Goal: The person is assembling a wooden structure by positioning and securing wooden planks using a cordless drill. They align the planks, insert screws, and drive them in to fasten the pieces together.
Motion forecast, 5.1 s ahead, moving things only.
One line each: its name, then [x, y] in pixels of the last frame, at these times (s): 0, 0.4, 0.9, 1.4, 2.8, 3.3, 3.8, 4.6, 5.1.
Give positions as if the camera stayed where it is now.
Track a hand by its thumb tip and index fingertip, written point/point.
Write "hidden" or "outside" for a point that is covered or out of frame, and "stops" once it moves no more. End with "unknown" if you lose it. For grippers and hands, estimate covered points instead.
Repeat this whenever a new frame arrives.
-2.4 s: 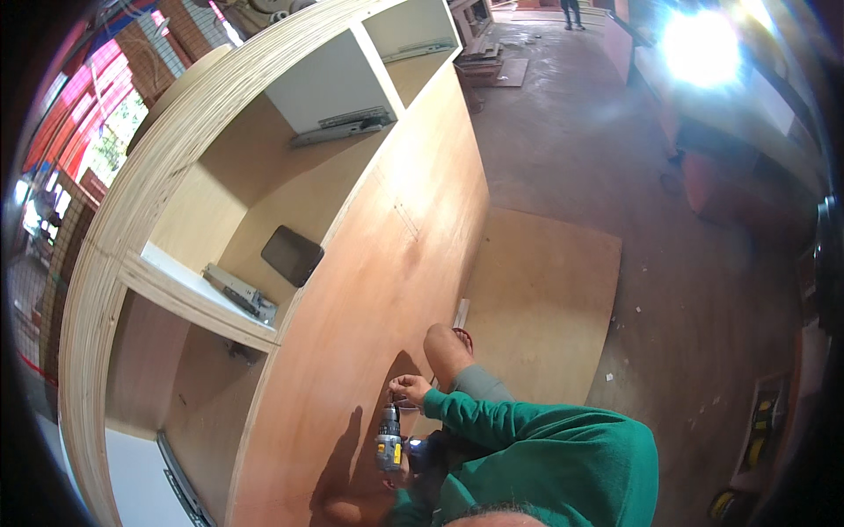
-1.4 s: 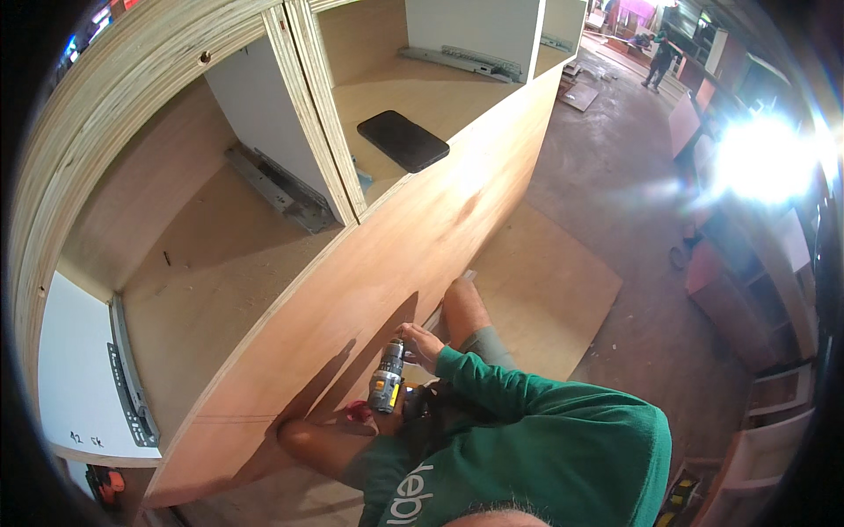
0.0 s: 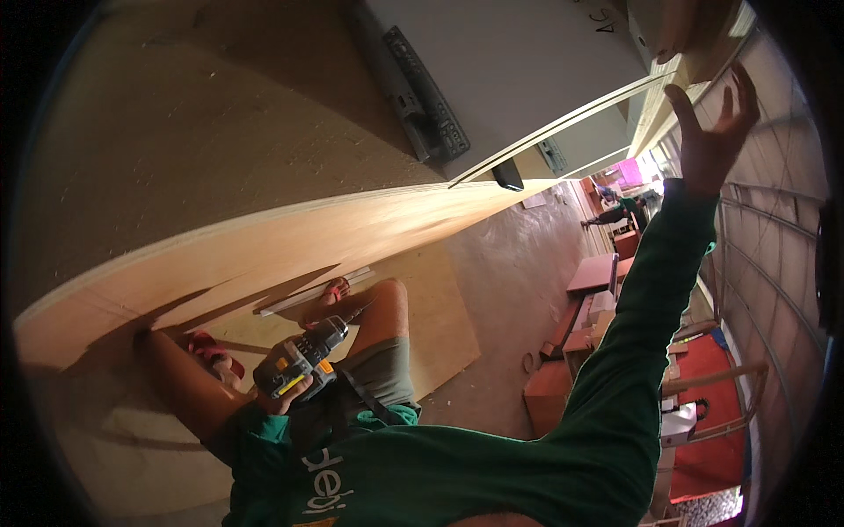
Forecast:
grey and yellow cordless drill: [298, 361] [293, 363] [289, 365] [290, 362] [295, 365] [299, 364] [407, 296] [493, 158] [495, 154]
dark screw: [359, 312] [357, 311] [355, 309] [356, 308] [370, 314] [376, 317] [585, 232] [638, 54] [639, 55]
left hand: [305, 378]/[297, 350] [301, 386]/[293, 364] [299, 376]/[297, 363] [300, 380]/[298, 367] [302, 378]/[299, 360] [306, 380]/[305, 358] [399, 347]/[440, 309] [504, 192]/[539, 192] [507, 190]/[540, 174]
right hand: [667, 79]/[728, 67] [661, 80]/[696, 48] [666, 74]/[702, 38] [659, 68]/[704, 43] [650, 73]/[713, 65] [646, 73]/[713, 65] [644, 73]/[708, 68] [656, 71]/[725, 65] [651, 71]/[726, 68]

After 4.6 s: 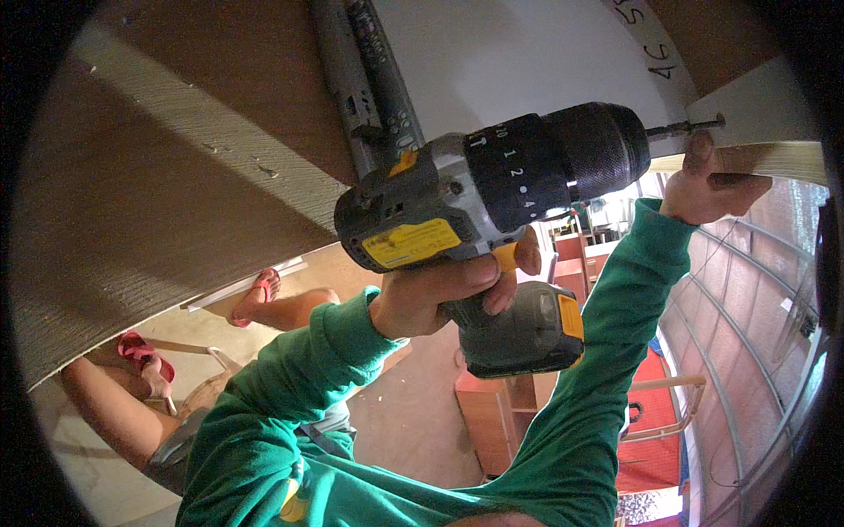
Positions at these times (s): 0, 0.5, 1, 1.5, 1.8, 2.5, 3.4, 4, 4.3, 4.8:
grey and yellow cordless drill: [468, 204] [471, 197] [470, 196] [467, 196] [473, 197] [493, 189] [498, 192] [507, 184] [520, 186] [515, 181]
dark screw: [705, 124] [702, 123] [698, 123] [696, 120] [695, 123] [676, 102] [671, 101] hidden hidden hidden
left hand: [480, 268]/[518, 252] [482, 255]/[525, 231] [481, 252]/[521, 222] [479, 247]/[520, 227] [480, 245]/[519, 235] [485, 216]/[516, 239] [488, 199]/[536, 171] [507, 191]/[552, 157] [513, 177]/[556, 171] [495, 166]/[560, 154]
right hand: [687, 126]/[756, 140] [678, 122]/[755, 143] [667, 115]/[753, 139] [667, 118]/[752, 143] [658, 120]/[748, 140] [661, 109]/[724, 116] [649, 109]/[720, 119] [644, 102]/[724, 122] [644, 98]/[724, 120] [644, 101]/[733, 118]

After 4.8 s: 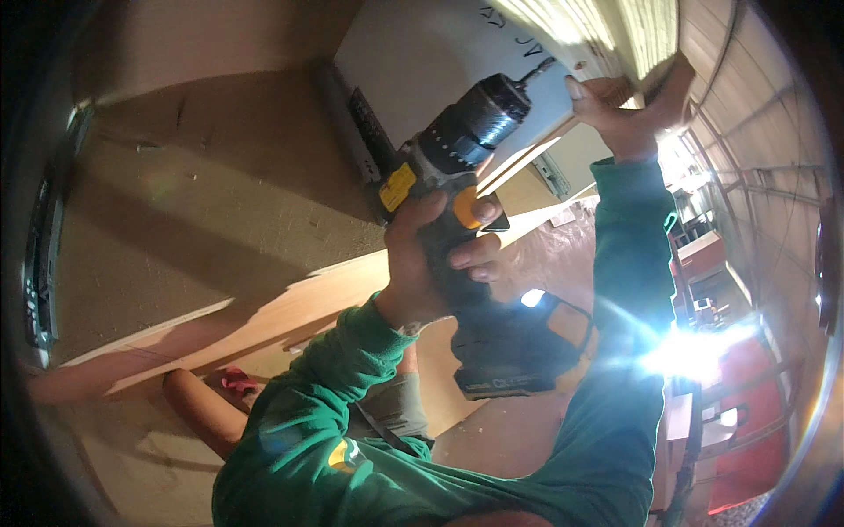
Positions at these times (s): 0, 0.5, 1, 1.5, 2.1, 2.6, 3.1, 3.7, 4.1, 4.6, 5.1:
grey and yellow cordless drill: [451, 195] [325, 282] [222, 339] [219, 392] [133, 273] [231, 198] [225, 204] [223, 204] [226, 233] [243, 318] [384, 236]
left hand: [429, 190]/[487, 163] [291, 321]/[339, 279] [211, 382]/[228, 323] [236, 439]/[212, 354] [191, 344]/[157, 250] [220, 219]/[256, 143] [209, 230]/[248, 153] [216, 225]/[246, 151] [238, 264]/[212, 189] [185, 417]/[252, 302] [337, 245]/[408, 216]
right hand: [562, 81]/[654, 40] [541, 79]/[650, 25] [555, 57]/[651, 27] [586, 47]/[649, 22] [595, 61]/[653, 28] [577, 55]/[641, 23] [595, 47]/[642, 25] [611, 93]/[663, 87] [594, 81]/[647, 67] [581, 54]/[617, 21] [613, 61]/[659, 44]

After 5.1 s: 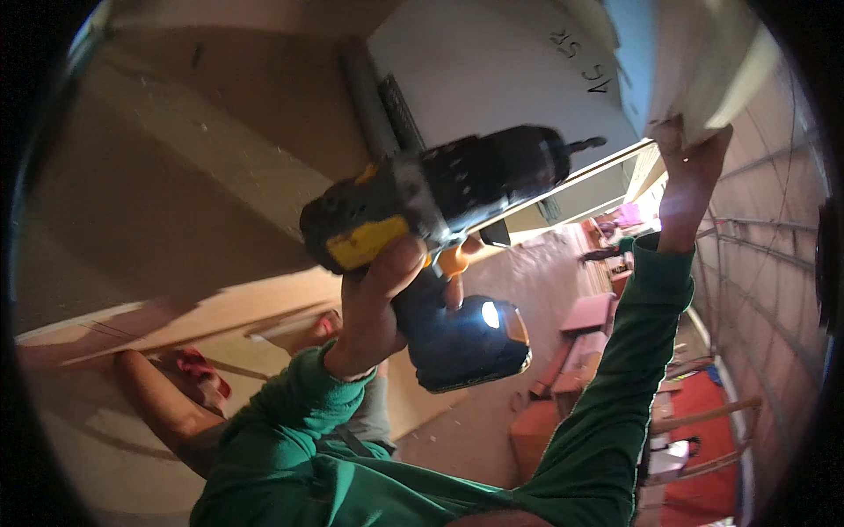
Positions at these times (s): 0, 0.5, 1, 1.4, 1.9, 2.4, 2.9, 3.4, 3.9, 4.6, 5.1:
grey and yellow cordless drill: [422, 231] [484, 204] [497, 207] [501, 212] [496, 215] [488, 219] [484, 223] [484, 221] [476, 220] [483, 221] [489, 217]
left hand: [378, 230]/[443, 214] [438, 173]/[517, 193] [482, 194]/[523, 206] [476, 193]/[540, 199] [469, 193]/[531, 201] [470, 203]/[516, 209] [464, 209]/[512, 215] [463, 205]/[508, 217] [455, 204]/[502, 220] [492, 230]/[513, 230] [499, 218]/[529, 223]
right hand: [655, 112]/[693, 106] [677, 125]/[713, 99] [670, 116]/[701, 96] [661, 125]/[703, 101] [661, 120]/[702, 110] [662, 120]/[704, 112] [656, 119]/[696, 118] [661, 120]/[697, 128] [653, 123]/[695, 122] [663, 123]/[699, 126] [659, 129]/[697, 128]

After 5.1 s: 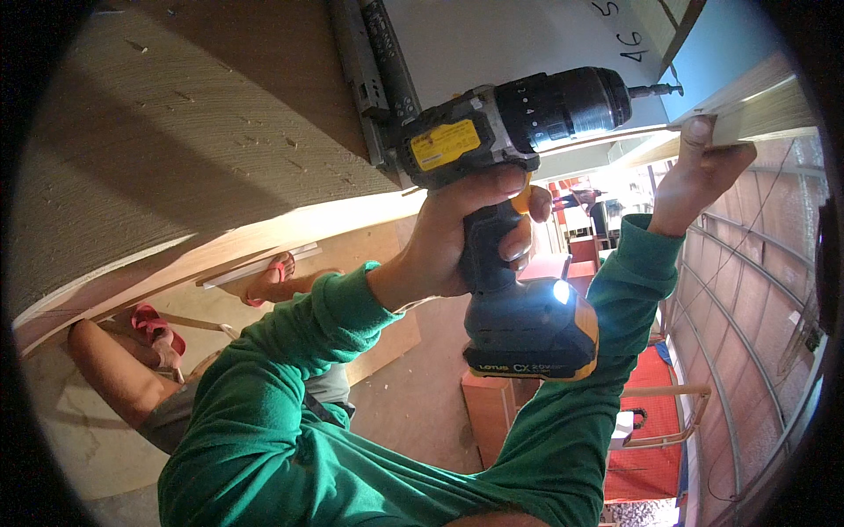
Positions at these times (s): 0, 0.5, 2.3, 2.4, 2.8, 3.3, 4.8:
grey and yellow cordless drill: [489, 166] [506, 160] [302, 7] [239, 6] [214, 17] [359, 73] [359, 73]
left hand: [504, 169]/[533, 180] [525, 165]/[549, 164] [253, 130]/outside [200, 103]/outside [190, 89]/outside [719, 86]/[779, 91] [702, 117]/[787, 145]

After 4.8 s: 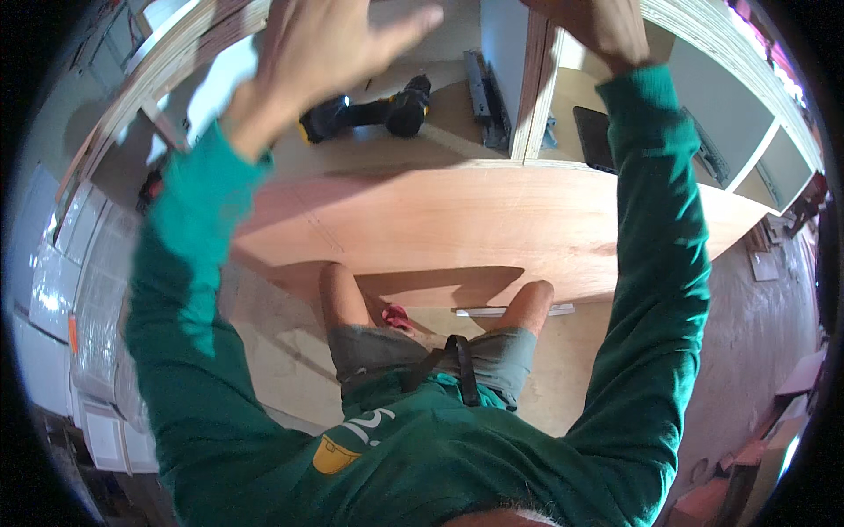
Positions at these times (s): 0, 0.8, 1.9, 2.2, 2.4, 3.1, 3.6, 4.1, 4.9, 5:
left hand: [425, 11]/outside [558, 110]/[537, 74] [584, 240]/[592, 226] [592, 157]/[588, 142] [594, 177]/[594, 168] outside unknown
right hand: outside [490, 133]/[508, 134] [515, 170]/[524, 155] [509, 174]/[516, 156] [522, 171]/[534, 152] [495, 156]/[521, 131] [495, 153]/[522, 126] [505, 150]/[531, 127] [509, 232]/[510, 223] [496, 236]/[494, 229]

